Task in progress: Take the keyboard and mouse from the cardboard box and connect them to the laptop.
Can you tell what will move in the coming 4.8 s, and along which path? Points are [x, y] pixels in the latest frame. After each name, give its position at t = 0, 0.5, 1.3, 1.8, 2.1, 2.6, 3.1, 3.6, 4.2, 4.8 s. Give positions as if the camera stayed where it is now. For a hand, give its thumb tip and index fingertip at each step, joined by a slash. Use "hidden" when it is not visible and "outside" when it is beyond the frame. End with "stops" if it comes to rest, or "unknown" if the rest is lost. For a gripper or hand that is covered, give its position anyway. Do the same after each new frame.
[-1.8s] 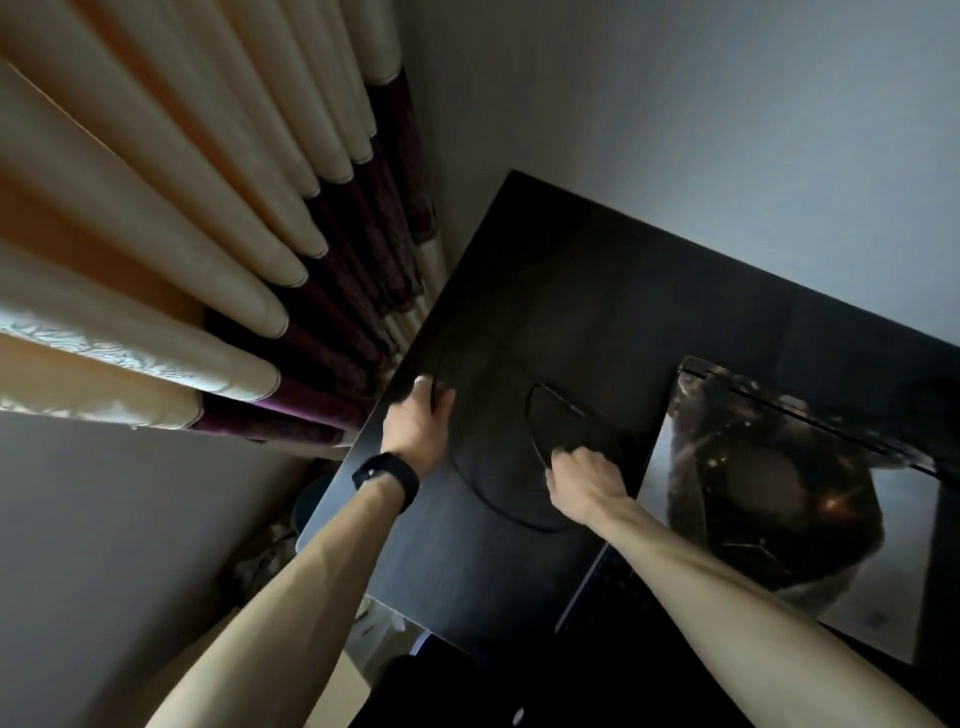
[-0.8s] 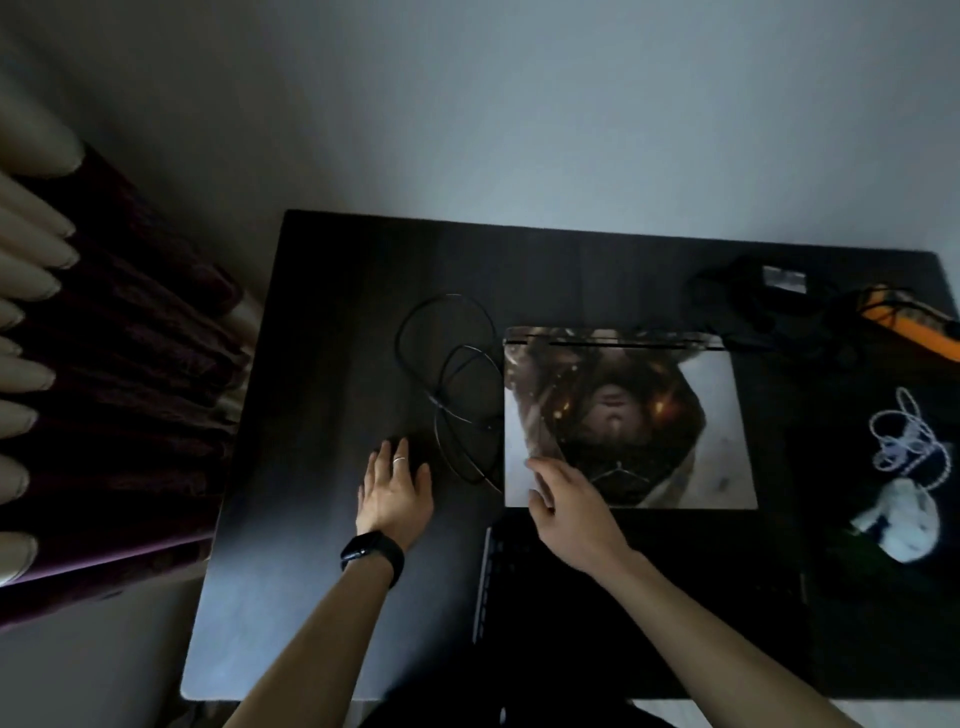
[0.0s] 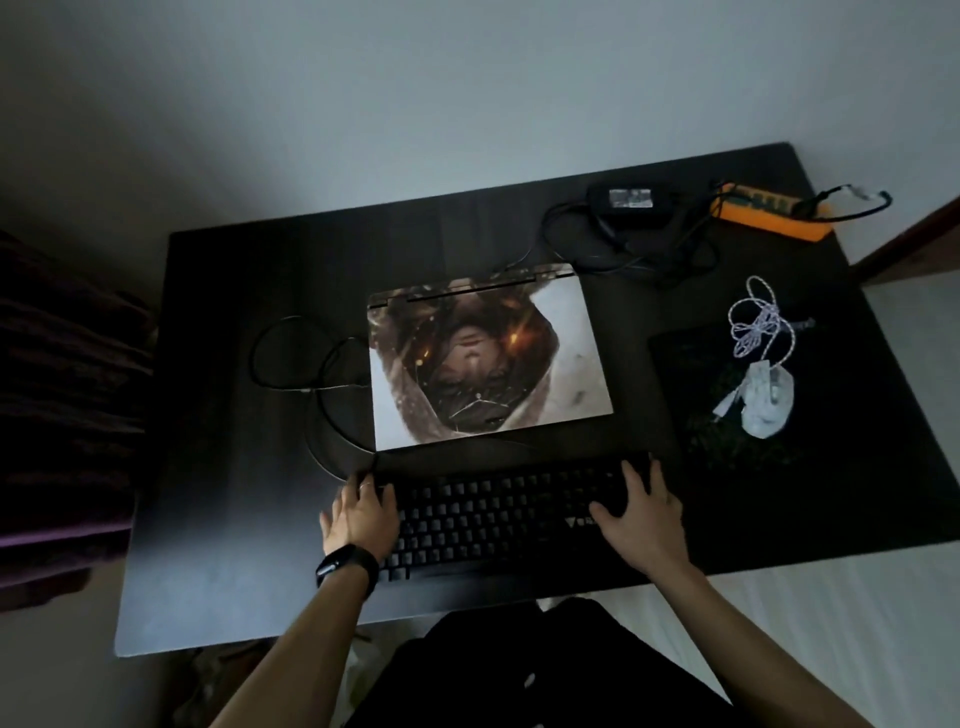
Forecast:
white mouse: [766, 399] [766, 399] [766, 399] [765, 392] [777, 392] [818, 376] [783, 389] [791, 403] stops
white braided mouse USB cable: [759, 326] [759, 326] [759, 326] [760, 325] [767, 325] [739, 316] [725, 327] [731, 325] [709, 330] [697, 334]
left hand: [386, 487]/[370, 475] [403, 489]/[372, 472] [613, 455]/[603, 417] [741, 410]/[721, 385] [672, 339]/[661, 347] [579, 301]/[567, 309] [639, 330]/[634, 338] [687, 388]/[662, 378] [638, 363]/[623, 365] [608, 368]/[559, 331]
right hand: [591, 500]/[624, 462] [600, 494]/[623, 448] [719, 465]/[742, 438] [745, 405]/[786, 378] [784, 415]/[799, 371] [819, 392]/[846, 357] [792, 411]/[807, 373] [702, 367]/[688, 357] [641, 365]/[641, 368] [614, 321]/[610, 325]

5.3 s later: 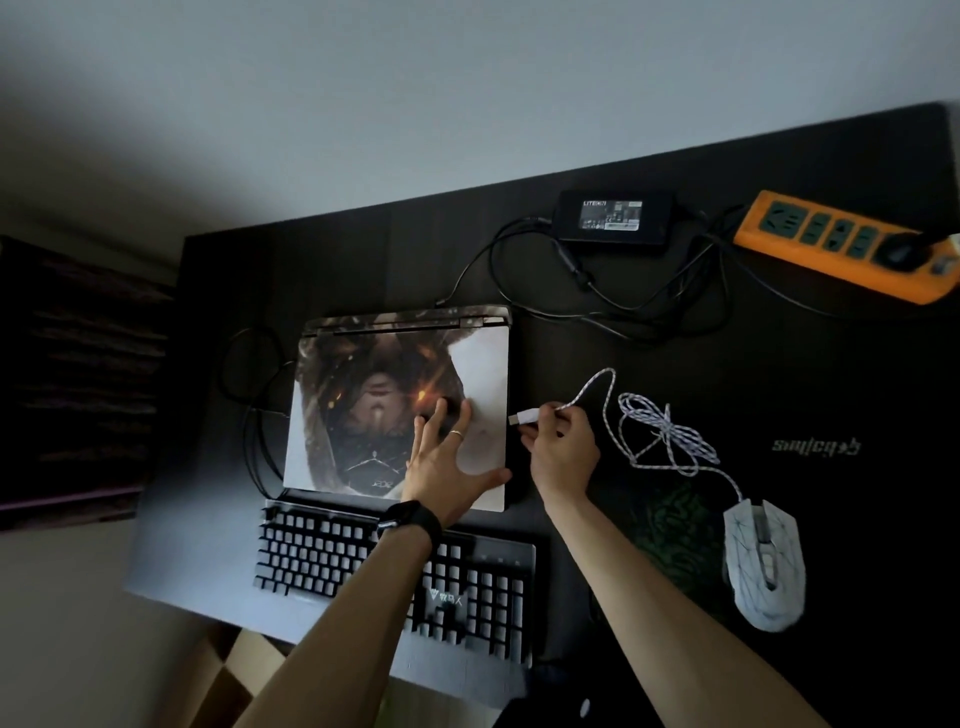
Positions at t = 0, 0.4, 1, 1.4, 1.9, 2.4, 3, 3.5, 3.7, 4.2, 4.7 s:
right hand: [545, 410]/[543, 413] [522, 417]/[536, 417] [524, 423]/[532, 426] [523, 413]/[521, 412] [526, 411]/[517, 415] [531, 411]/[519, 419] [519, 424]/[510, 435] [538, 425]/[533, 412] [530, 427]/[532, 410] [528, 430]/[531, 423] [533, 424]/[537, 422]

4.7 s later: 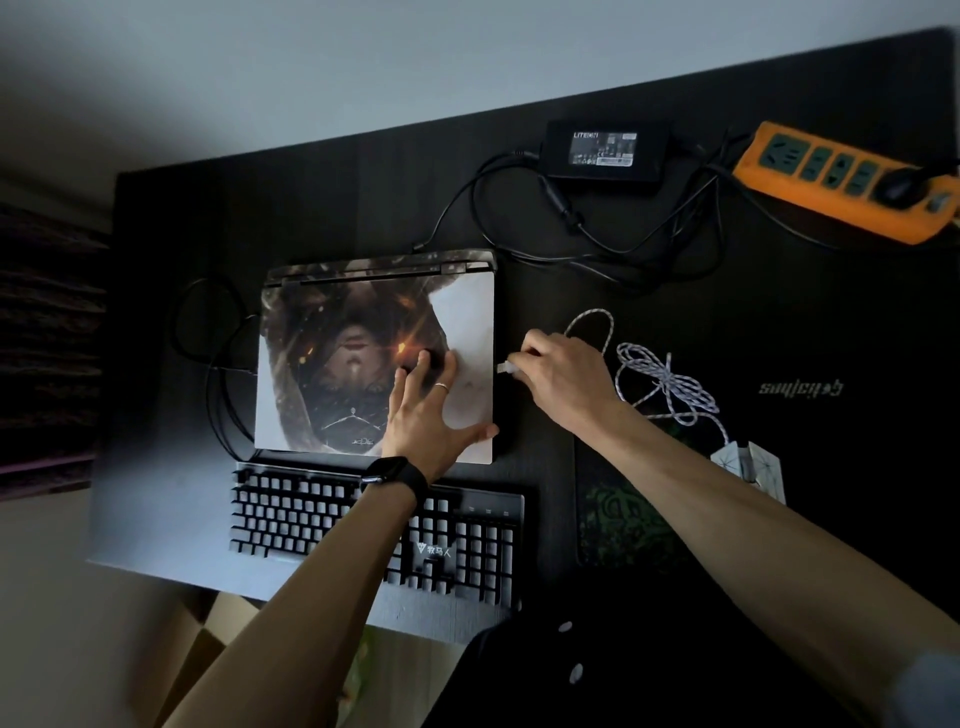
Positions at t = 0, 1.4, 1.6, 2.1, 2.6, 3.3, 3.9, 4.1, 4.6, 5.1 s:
white mouse: [754, 473] [754, 473] [754, 473] [754, 473] [754, 473] [754, 473] [754, 473] [741, 516] [747, 509] [747, 509]
white braided mouse USB cable: [663, 381] [690, 377] [685, 375] [687, 375] [689, 375] [687, 373] [681, 380] stops
left hand: [494, 425]/[446, 351] [496, 427]/[447, 352] [495, 426]/[446, 351] [495, 426]/[446, 352] [496, 426]/[447, 351] [494, 426]/[445, 351] [504, 495]/[491, 435] [518, 583]/[518, 490] [508, 615]/[511, 510] [509, 627]/[484, 551]
right hand: [520, 374]/[525, 372] [554, 359]/[547, 341] [524, 383]/[526, 366] [523, 380]/[523, 364] [533, 374]/[534, 368] [533, 374]/[532, 368] [604, 490]/[618, 448] [687, 550]/[759, 519] [713, 565]/[783, 547] [692, 618]/[756, 569]

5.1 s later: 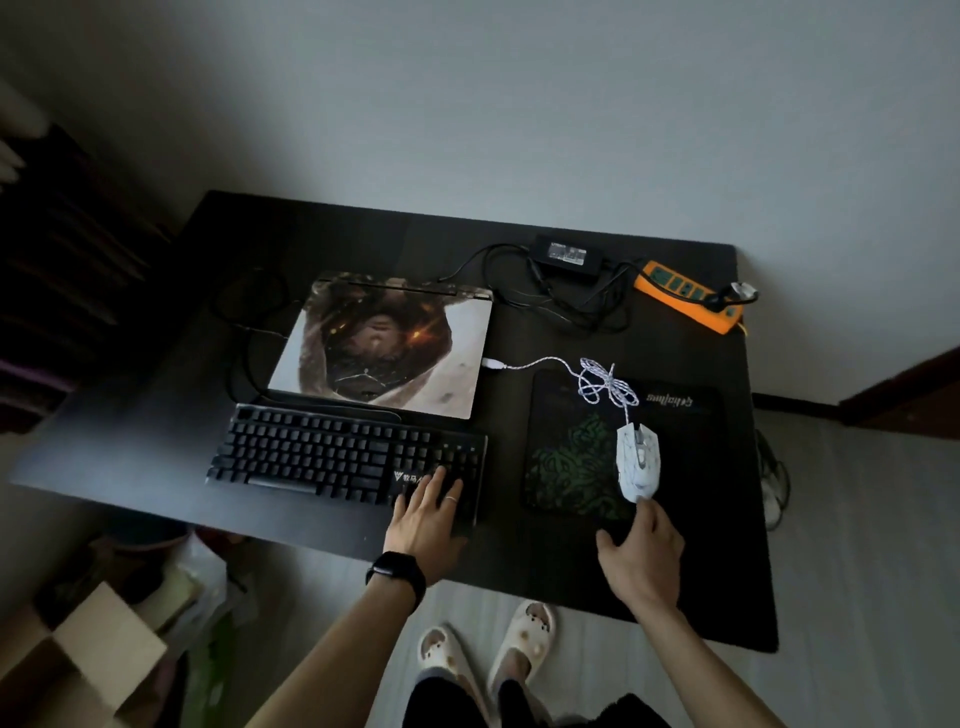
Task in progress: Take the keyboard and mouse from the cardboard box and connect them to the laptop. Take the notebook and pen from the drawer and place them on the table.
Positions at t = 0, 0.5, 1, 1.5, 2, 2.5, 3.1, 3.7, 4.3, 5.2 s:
left hand: [465, 532]/[456, 471] [208, 694]/[158, 645] outside unknown
right hand: [600, 530]/[641, 499] [296, 647]/[301, 614] outside unknown

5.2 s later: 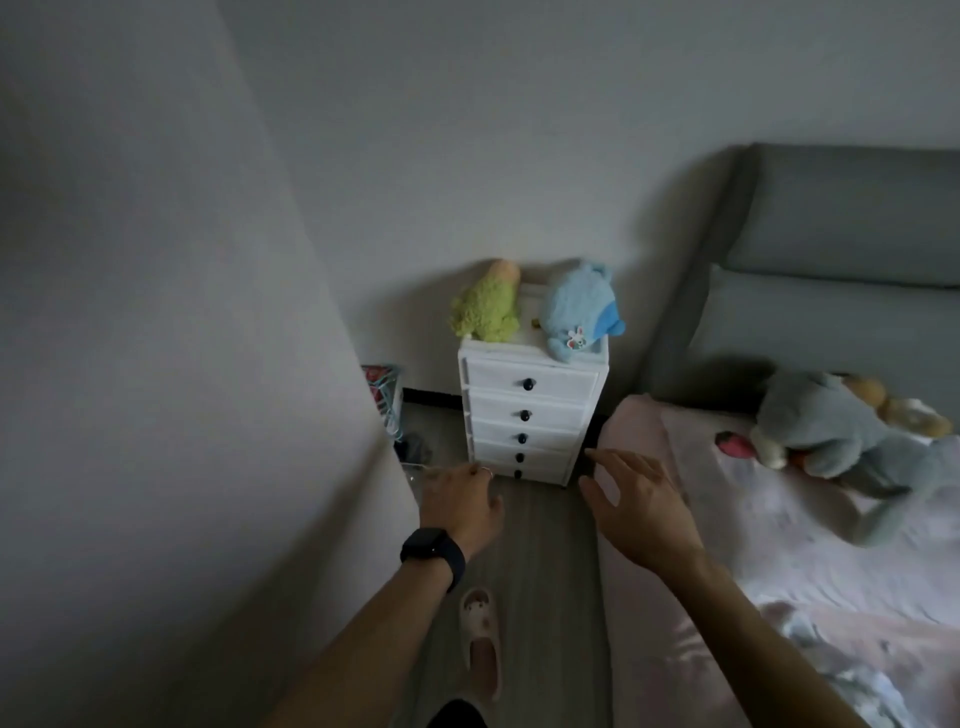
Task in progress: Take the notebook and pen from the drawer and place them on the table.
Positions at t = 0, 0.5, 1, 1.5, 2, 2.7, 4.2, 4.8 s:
white drawer with black knob: [530, 381] [530, 381] [526, 385] [520, 402] [521, 421] [524, 417] [530, 408] [527, 374]
lilac illustrated notebook: hidden hidden hidden [529, 375] [529, 375] [523, 386] [473, 369] [436, 335]
black pen: hidden hidden hidden [544, 372] [544, 372] [534, 419] [560, 436] [552, 370]
left hand: [501, 495]/[494, 477] [529, 378]/[520, 374] [529, 382]/[528, 390] [521, 420]/[521, 423] [521, 445]/[518, 454] [516, 389]/[497, 389] [458, 374]/[451, 378] [424, 348]/[418, 348]
right hand: [586, 482]/[589, 452] [581, 378]/[592, 361] [571, 393]/[578, 354] [575, 393]/[578, 352] [571, 395]/[577, 353] [543, 414]/[544, 418] [567, 435]/[562, 428] [553, 367]/[545, 353]

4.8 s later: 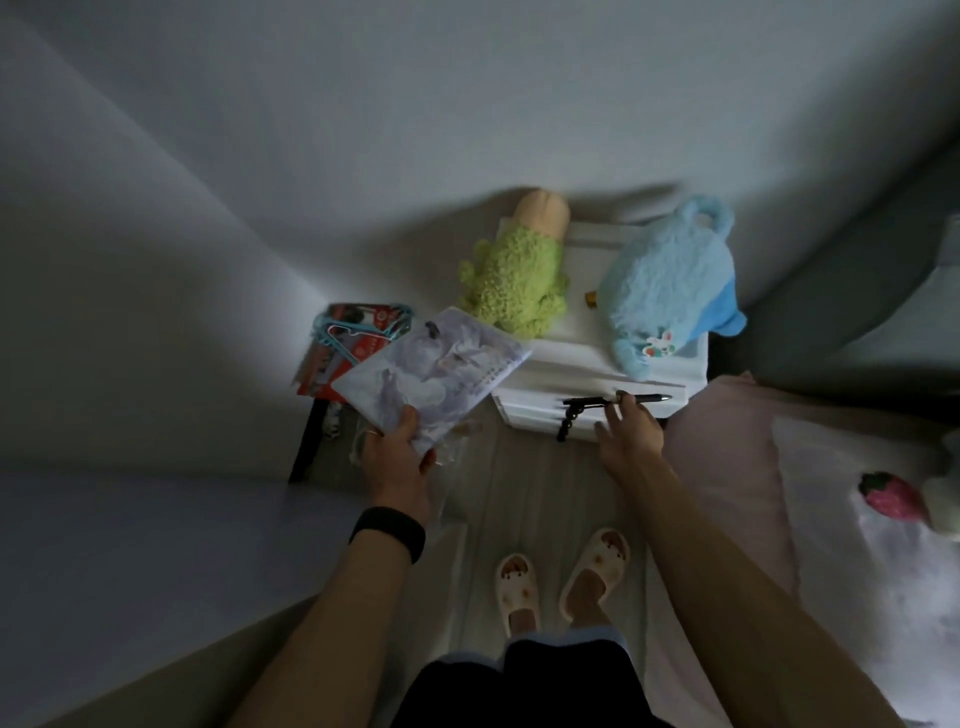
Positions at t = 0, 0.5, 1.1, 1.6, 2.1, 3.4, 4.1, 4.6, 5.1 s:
lilac illustrated notebook: [432, 374] [453, 411] outside outside hidden hidden hidden hidden hidden
black pen: [617, 399] [623, 430] [465, 704] outside hidden hidden hidden hidden hidden
left hand: [413, 405]/[407, 399] [422, 435]/[416, 434] outside outside unknown
right hand: [620, 401]/[607, 382] [618, 425]/[608, 435] outside outside unknown

